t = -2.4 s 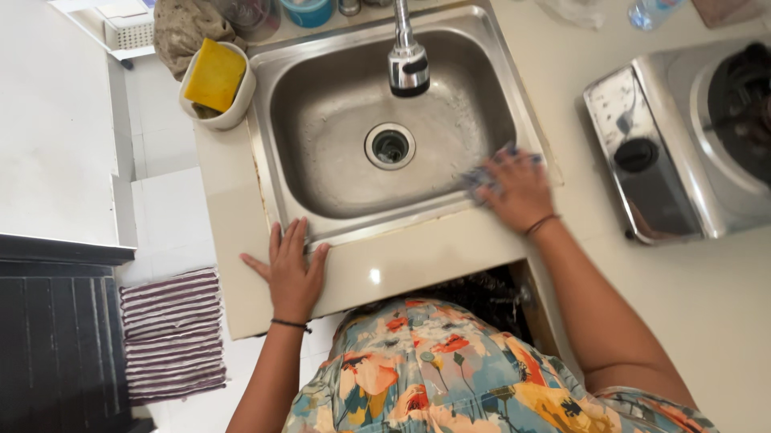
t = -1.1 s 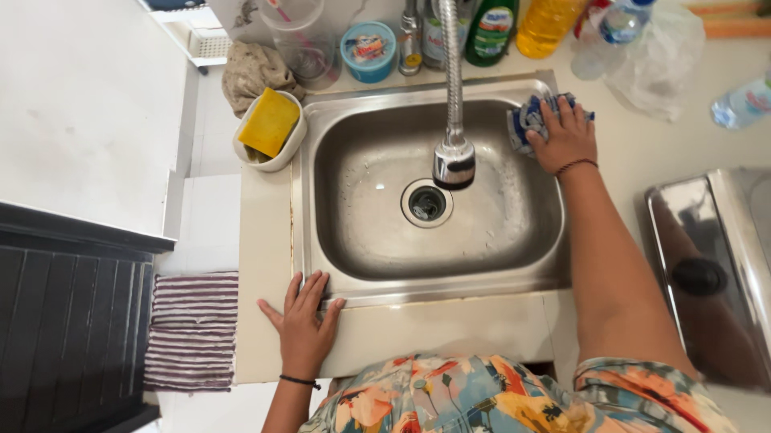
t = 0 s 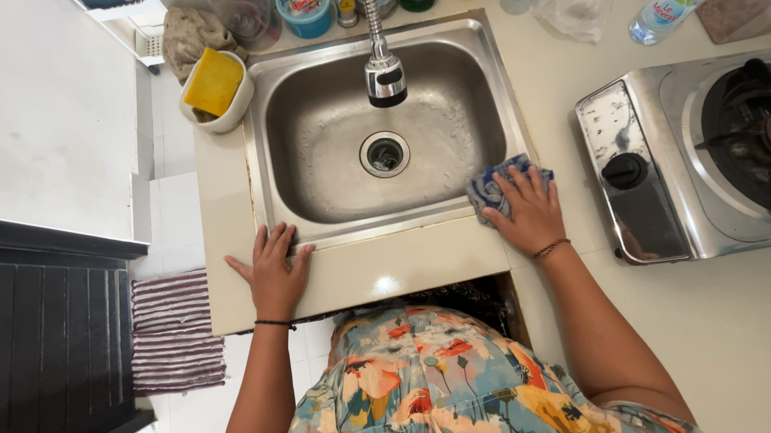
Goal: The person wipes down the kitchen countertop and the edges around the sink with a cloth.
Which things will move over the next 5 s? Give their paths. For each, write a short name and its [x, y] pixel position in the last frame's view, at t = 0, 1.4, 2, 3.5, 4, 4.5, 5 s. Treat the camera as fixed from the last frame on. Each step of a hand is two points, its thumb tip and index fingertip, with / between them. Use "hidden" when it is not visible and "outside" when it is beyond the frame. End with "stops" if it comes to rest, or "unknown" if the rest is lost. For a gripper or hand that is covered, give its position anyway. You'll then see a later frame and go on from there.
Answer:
blue-grey checked cloth: [502, 188] [476, 205] [494, 193] [435, 241] [480, 210] [412, 252] [253, 224]
left hand: [309, 247]/[293, 229] [313, 250]/[297, 234] [316, 251]/[300, 235] [315, 249]/[299, 233] [315, 250]/[299, 232] [438, 282]/[430, 235] [287, 234]/[250, 205]
right hand: [480, 218]/[491, 178] [455, 229]/[470, 184] [474, 210]/[492, 171] [428, 276]/[430, 225] [461, 234]/[478, 191] [451, 239]/[450, 202] [445, 250]/[451, 208]

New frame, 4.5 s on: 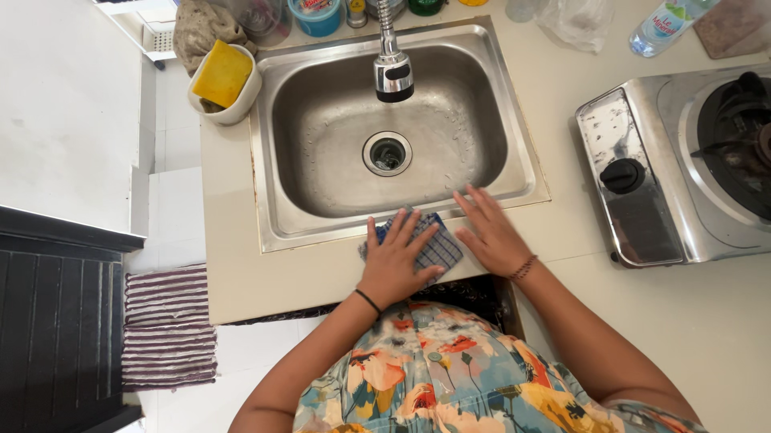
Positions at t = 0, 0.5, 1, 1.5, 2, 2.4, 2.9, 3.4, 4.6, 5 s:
blue-grey checked cloth: [416, 243] [256, 211] [251, 180] [279, 214] [291, 188] [312, 229] [526, 184] [541, 79] [388, 206] [531, 194]
left hand: [441, 272]/[434, 226] [290, 222]/[253, 193] [281, 190]/[246, 159] [313, 233]/[293, 191] [322, 205]/[297, 166] [263, 237]/[257, 200] [309, 226]/[287, 185] [346, 236]/[316, 203] [334, 212]/[316, 174] [336, 216]/[321, 179]
right hand: [454, 231]/[455, 194] [448, 241]/[455, 200] [450, 238]/[462, 198] [452, 239]/[463, 199] [443, 223]/[441, 197] [281, 273]/[281, 227] [499, 191]/[531, 167] [510, 95]/[523, 64] [360, 248]/[363, 203] [487, 197]/[520, 175]

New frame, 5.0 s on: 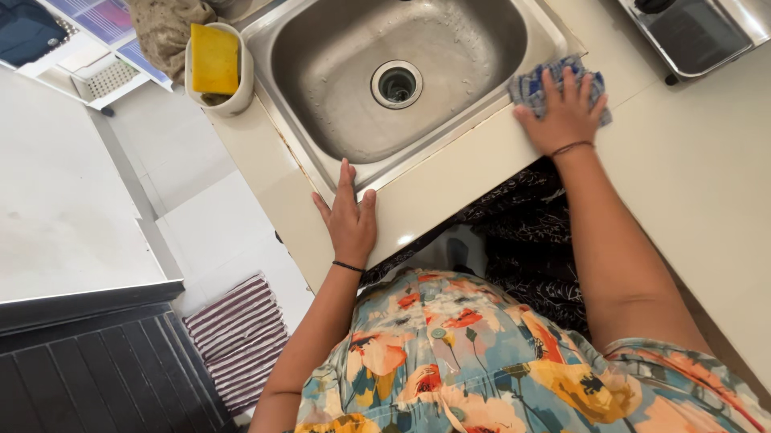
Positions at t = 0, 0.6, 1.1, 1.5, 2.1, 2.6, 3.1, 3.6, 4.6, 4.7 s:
blue-grey checked cloth: [554, 91] [547, 86] outside outside [542, 22] [487, 125] [559, 114] outside outside outside
left hand: [371, 191]/[344, 162] [373, 199]/[351, 170] [384, 196]/[349, 172] [393, 193]/[363, 172] [378, 193]/[345, 168] [381, 182]/[355, 154] [384, 176]/[359, 147] [487, 128]/[468, 87] [628, 153]/[648, 104] [632, 152]/[650, 104]
right hand: [509, 114]/[536, 77] [512, 108]/[534, 69] [506, 26]/outside outside [520, 58]/[529, 9] [468, 155]/[468, 111] [524, 150]/[538, 105] outside [734, 288]/outside outside

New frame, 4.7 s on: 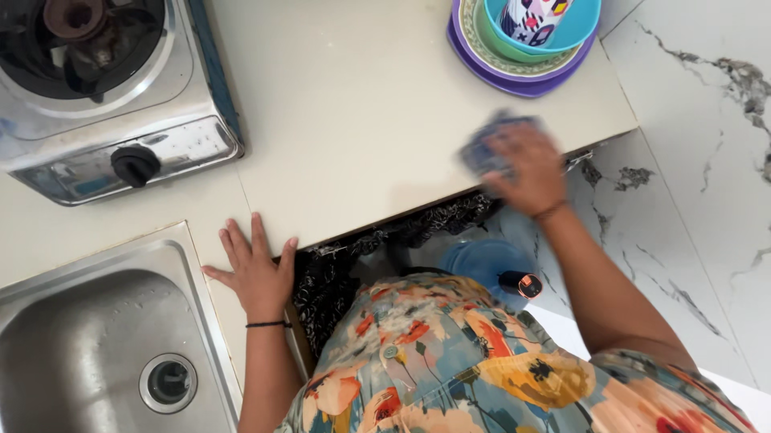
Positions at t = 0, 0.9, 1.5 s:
blue-grey checked cloth: [500, 144] [376, 25] outside
left hand: [295, 239]/[254, 215] [391, 30]/outside outside
right hand: [484, 175]/[490, 140] [458, 138]/[452, 121] [469, 142]/[466, 121]

